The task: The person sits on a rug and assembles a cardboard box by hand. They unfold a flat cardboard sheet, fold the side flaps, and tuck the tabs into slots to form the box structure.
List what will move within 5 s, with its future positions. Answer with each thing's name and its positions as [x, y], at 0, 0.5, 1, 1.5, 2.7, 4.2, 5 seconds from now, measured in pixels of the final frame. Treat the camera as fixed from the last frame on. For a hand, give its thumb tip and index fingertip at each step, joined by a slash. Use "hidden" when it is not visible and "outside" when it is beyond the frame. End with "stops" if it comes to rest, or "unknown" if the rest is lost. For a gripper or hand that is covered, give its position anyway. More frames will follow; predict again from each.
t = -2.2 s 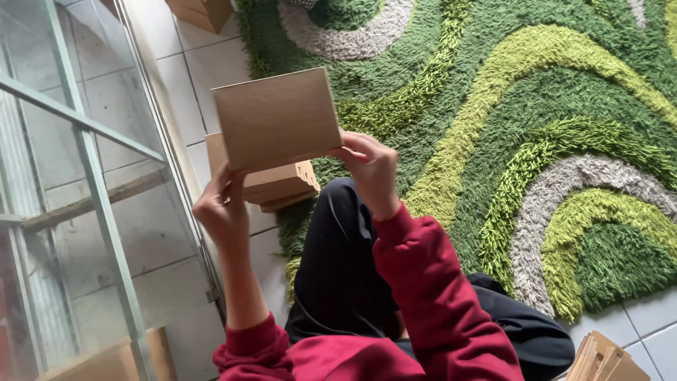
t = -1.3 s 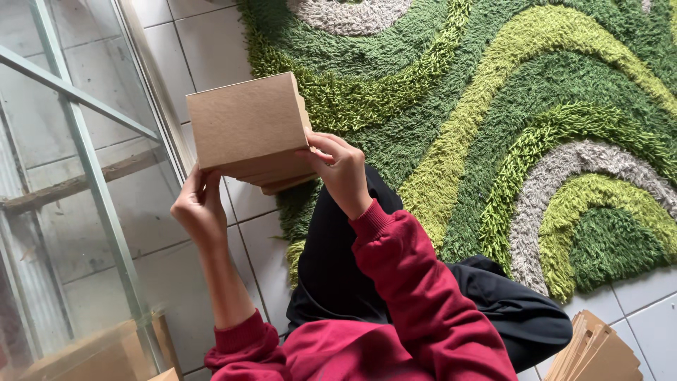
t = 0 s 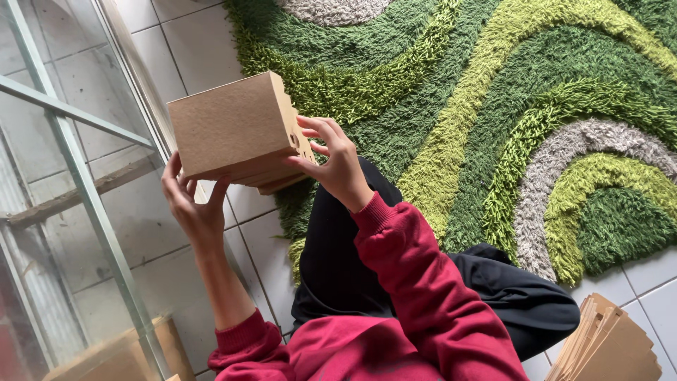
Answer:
assembled brown cardboard box: [231, 127] [236, 147] stops
die-cut cardboard box sheet: [620, 356] [620, 356] [620, 356] [620, 356] [624, 375] [652, 376] [666, 367]
left hand: [231, 173]/[173, 155] [238, 175]/[163, 154] [148, 224]/[151, 215] [445, 269]/[443, 270] outside [569, 357]/[559, 352] [569, 337]/[577, 322]
right hand: [288, 161]/[298, 118] [298, 148]/[311, 113] [342, 131]/[340, 113] [499, 218]/[502, 205] outside outside outside

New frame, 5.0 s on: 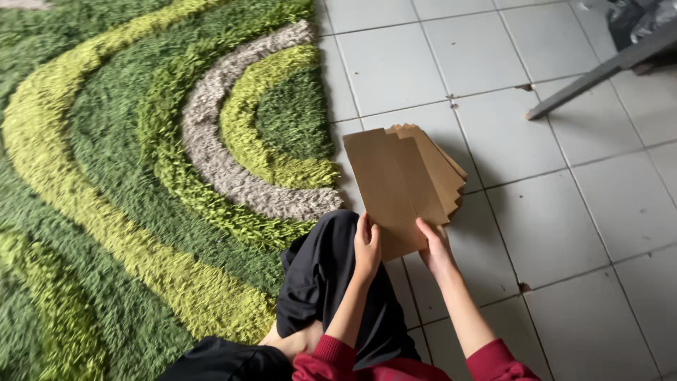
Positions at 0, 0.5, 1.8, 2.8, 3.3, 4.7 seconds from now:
die-cut cardboard box sheet: [392, 190] [227, 222] [197, 258] [184, 270] [147, 305] [198, 272]
left hand: [374, 224]/[365, 207] [229, 272]/[212, 262] [235, 303]/[210, 289] [231, 295]/[222, 284] [203, 303]/[190, 294] [197, 315]/[190, 305]
right hand: [413, 211]/[418, 214] [282, 238]/[287, 235] [263, 251]/[253, 238] [242, 288]/[233, 273] [218, 332]/[191, 320] [263, 247]/[261, 246]

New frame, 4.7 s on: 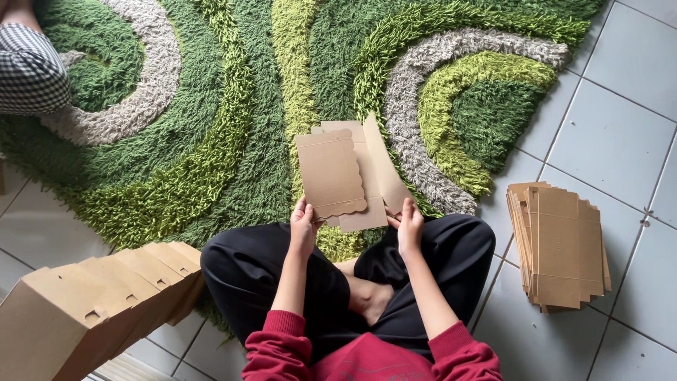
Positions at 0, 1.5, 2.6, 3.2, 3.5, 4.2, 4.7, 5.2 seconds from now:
die-cut cardboard box sheet: [351, 176] [357, 177] [339, 185] [341, 180] [342, 174] [350, 172] stops
left hand: [310, 205]/[308, 194] [361, 213]/[360, 201] [263, 206]/[263, 203] [265, 207]/[264, 204] [264, 210]/[263, 210] [298, 199]/[292, 200] [303, 201]/[299, 202] [307, 199]/[303, 200]
right hand: [408, 198]/[400, 196] [401, 209]/[396, 205] [407, 197]/[420, 191] [390, 201]/[392, 187] [404, 181]/[406, 177] [414, 182]/[420, 183] [401, 188]/[406, 181] [405, 185]/[416, 180]

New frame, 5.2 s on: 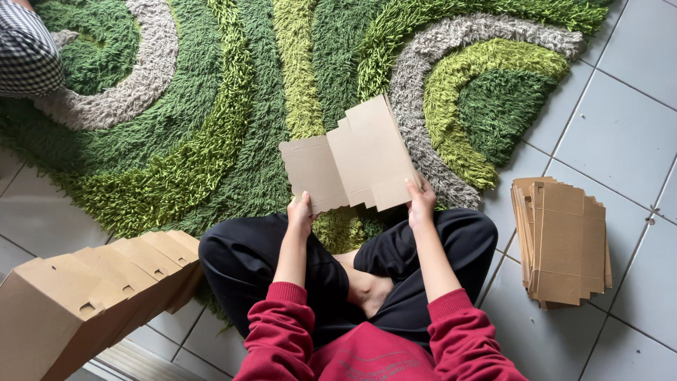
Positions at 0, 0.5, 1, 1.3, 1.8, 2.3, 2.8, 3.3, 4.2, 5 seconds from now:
die-cut cardboard box sheet: [349, 161] [350, 158] [356, 158] [355, 162] [347, 163] [339, 162] [349, 160] [347, 158] [327, 172] [325, 164]
left hand: [305, 190]/[301, 190] [314, 192]/[312, 193] [314, 199]/[287, 188] [341, 210]/[355, 181] [352, 203]/[366, 174] [358, 199]/[359, 177] [344, 208]/[348, 177] [352, 198]/[360, 168] [319, 190]/[302, 189] [351, 192]/[352, 163]
right hand: [406, 178]/[417, 173] [398, 186]/[411, 181] [397, 187]/[413, 182] [393, 190]/[409, 186] [388, 195]/[396, 179] [380, 192]/[373, 179] [428, 190]/[413, 148] [376, 154]/[384, 142] [328, 194]/[332, 171] [361, 196]/[348, 170]

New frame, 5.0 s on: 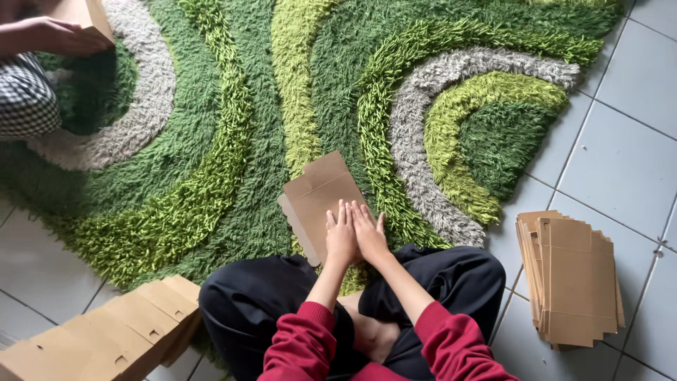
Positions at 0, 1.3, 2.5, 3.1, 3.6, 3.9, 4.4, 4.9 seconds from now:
die-cut cardboard box sheet: [326, 204] [326, 206] [328, 209] [329, 181] [348, 201] stops
left hand: [353, 234]/[354, 204] [342, 238]/[347, 207] [342, 242]/[346, 207] [287, 237]/[283, 216] [315, 246]/[326, 231] [335, 259]/[344, 232] [333, 259]/[343, 232] [321, 232]/[296, 222]
right hand: [364, 234]/[350, 207] [345, 173]/[334, 158] [383, 246]/[377, 231] [380, 208]/[369, 198] [383, 229]/[372, 223] [368, 250]/[350, 233] [383, 250]/[363, 229] [383, 210]/[402, 190]

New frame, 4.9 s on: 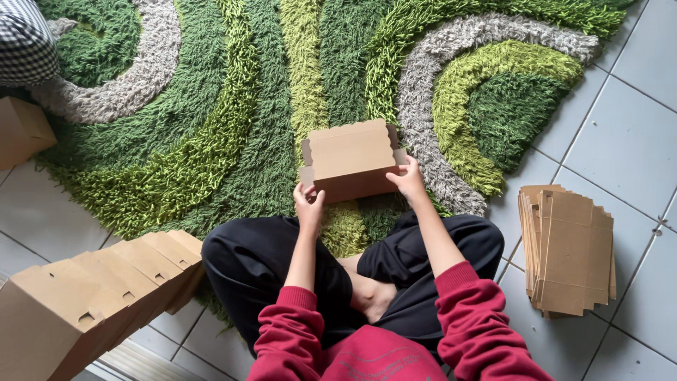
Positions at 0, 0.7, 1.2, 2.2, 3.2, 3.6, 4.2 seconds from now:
die-cut cardboard box sheet: [352, 161] [360, 190] [360, 194] [361, 195] [364, 156] [368, 157] [348, 155]
left hand: [324, 192]/[300, 182] [324, 243]/[339, 230] [327, 192]/[330, 190] [307, 182]/[286, 166] [356, 215]/[355, 224] [336, 203]/[315, 202] [335, 194]/[331, 198]
right hand: [387, 175]/[408, 157] [415, 225]/[393, 212] [404, 219]/[384, 214] [424, 199]/[413, 196] [370, 204]/[385, 194] [392, 204]/[406, 188] [413, 191]/[399, 190]

